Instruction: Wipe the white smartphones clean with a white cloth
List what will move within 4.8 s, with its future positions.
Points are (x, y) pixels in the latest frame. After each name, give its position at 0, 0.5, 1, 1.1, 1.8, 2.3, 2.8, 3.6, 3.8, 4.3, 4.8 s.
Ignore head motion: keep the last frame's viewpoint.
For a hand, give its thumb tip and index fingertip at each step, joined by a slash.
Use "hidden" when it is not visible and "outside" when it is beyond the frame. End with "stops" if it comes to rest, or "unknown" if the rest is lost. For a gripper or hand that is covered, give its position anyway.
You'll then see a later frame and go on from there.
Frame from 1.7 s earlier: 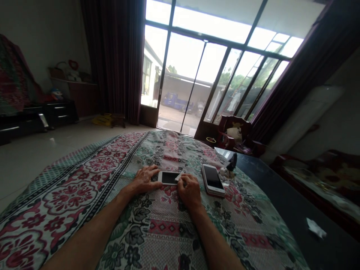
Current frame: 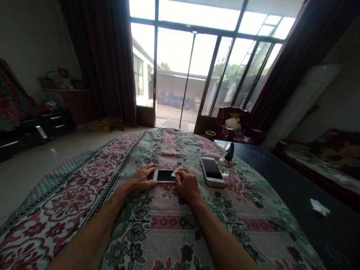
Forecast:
small white cloth: (174, 173) (175, 173) (175, 174) (174, 173) (174, 173) (175, 173) (180, 168) (158, 174) (158, 177) (169, 176) (170, 175)
right hand: (178, 174)/(174, 174) (179, 175)/(174, 174) (178, 175)/(174, 174) (178, 175)/(174, 174) (178, 176)/(174, 175) (179, 176)/(175, 175) (183, 174)/(179, 170) (162, 180)/(155, 178) (165, 182)/(157, 180) (174, 181)/(165, 179) (175, 182)/(166, 180)

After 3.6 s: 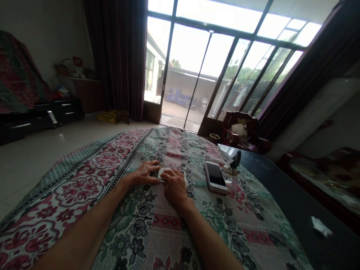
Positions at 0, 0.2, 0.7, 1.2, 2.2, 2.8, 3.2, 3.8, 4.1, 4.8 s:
small white cloth: (163, 173) (162, 177) (172, 177) (174, 177) (180, 179) (178, 178) (174, 178) (177, 178) (177, 178) (174, 177)
right hand: (166, 180)/(159, 177) (168, 182)/(161, 179) (177, 183)/(168, 179) (178, 184)/(170, 180) (184, 189)/(177, 183) (180, 186)/(178, 175) (177, 186)/(173, 178) (183, 183)/(179, 178) (183, 182)/(178, 179) (179, 185)/(171, 179)

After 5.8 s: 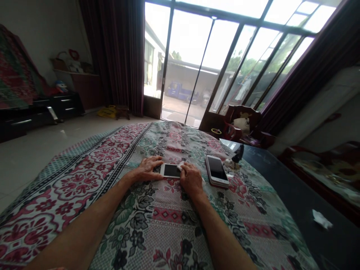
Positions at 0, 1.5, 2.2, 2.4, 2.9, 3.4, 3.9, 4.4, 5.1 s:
small white cloth: (181, 167) (162, 168) (183, 167) (182, 167) (179, 167) (181, 173) (172, 173) (174, 172) (169, 170)
right hand: (183, 169)/(178, 167) (166, 173)/(160, 168) (187, 169)/(182, 168) (186, 169)/(181, 168) (183, 168)/(176, 168) (185, 181)/(177, 174) (175, 184)/(167, 179) (178, 179)/(170, 175) (169, 177)/(164, 175)

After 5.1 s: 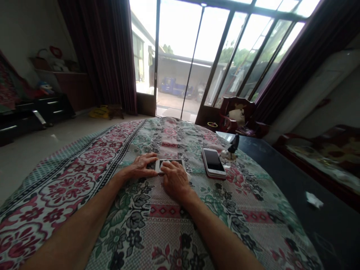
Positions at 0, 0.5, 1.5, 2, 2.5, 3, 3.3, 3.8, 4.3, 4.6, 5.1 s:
small white cloth: (165, 166) (171, 164) (156, 164) (162, 173) (166, 167) (181, 166) (177, 161) (178, 161) (166, 155) (163, 158) (164, 166)
left hand: (156, 173)/(158, 160) (156, 174)/(159, 160) (156, 174)/(159, 161) (155, 174)/(158, 160) (156, 174)/(159, 161) (157, 177)/(157, 164) (162, 183)/(158, 170) (163, 185)/(165, 166) (165, 181)/(164, 161) stops
right hand: (165, 173)/(160, 171) (173, 169)/(169, 167) (160, 169)/(152, 169) (166, 175)/(158, 174) (168, 172)/(164, 173) (183, 165)/(180, 166) (180, 165)/(174, 162) (181, 164)/(178, 163) (169, 158)/(164, 156) (164, 162)/(160, 160) (168, 170)/(161, 169)

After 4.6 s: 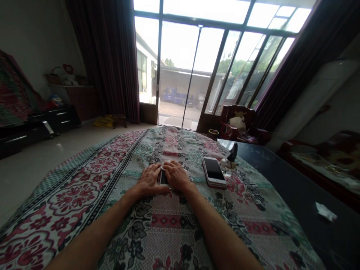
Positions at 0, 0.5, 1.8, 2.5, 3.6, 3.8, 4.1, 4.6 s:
small white cloth: (164, 167) (165, 175) (166, 176) (164, 169) (166, 170) (167, 176) (168, 174) (165, 163)
right hand: (165, 170)/(161, 169) (169, 179)/(162, 178) (170, 181)/(163, 182) (170, 176)/(161, 175) (171, 178)/(161, 175) (172, 189)/(162, 184) (174, 182)/(164, 178) (171, 168)/(162, 165)

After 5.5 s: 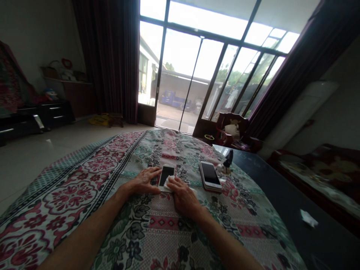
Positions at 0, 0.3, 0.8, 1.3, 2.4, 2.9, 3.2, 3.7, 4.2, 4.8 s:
white smartphone: (167, 178) (167, 177) (166, 179) (167, 177) (163, 175) (164, 173) (164, 174) (163, 173) (166, 172) (162, 172)
small white cloth: (169, 181) (166, 182) (166, 166) (166, 179) (170, 167) (159, 171) (174, 166) (165, 167) (156, 171) (169, 168)
left hand: (160, 192)/(163, 171) (159, 191)/(162, 171) (159, 191)/(161, 170) (159, 192)/(161, 172) (159, 185)/(157, 172) (157, 183)/(156, 172) (157, 182)/(156, 170) stops
right hand: (175, 193)/(164, 185) (171, 192)/(161, 187) (168, 173)/(161, 170) (170, 190)/(160, 184) (172, 171)/(169, 171) (162, 174)/(160, 176) (173, 168)/(171, 169) (167, 171)/(165, 173) (157, 178)/(154, 177) (170, 172)/(168, 173)

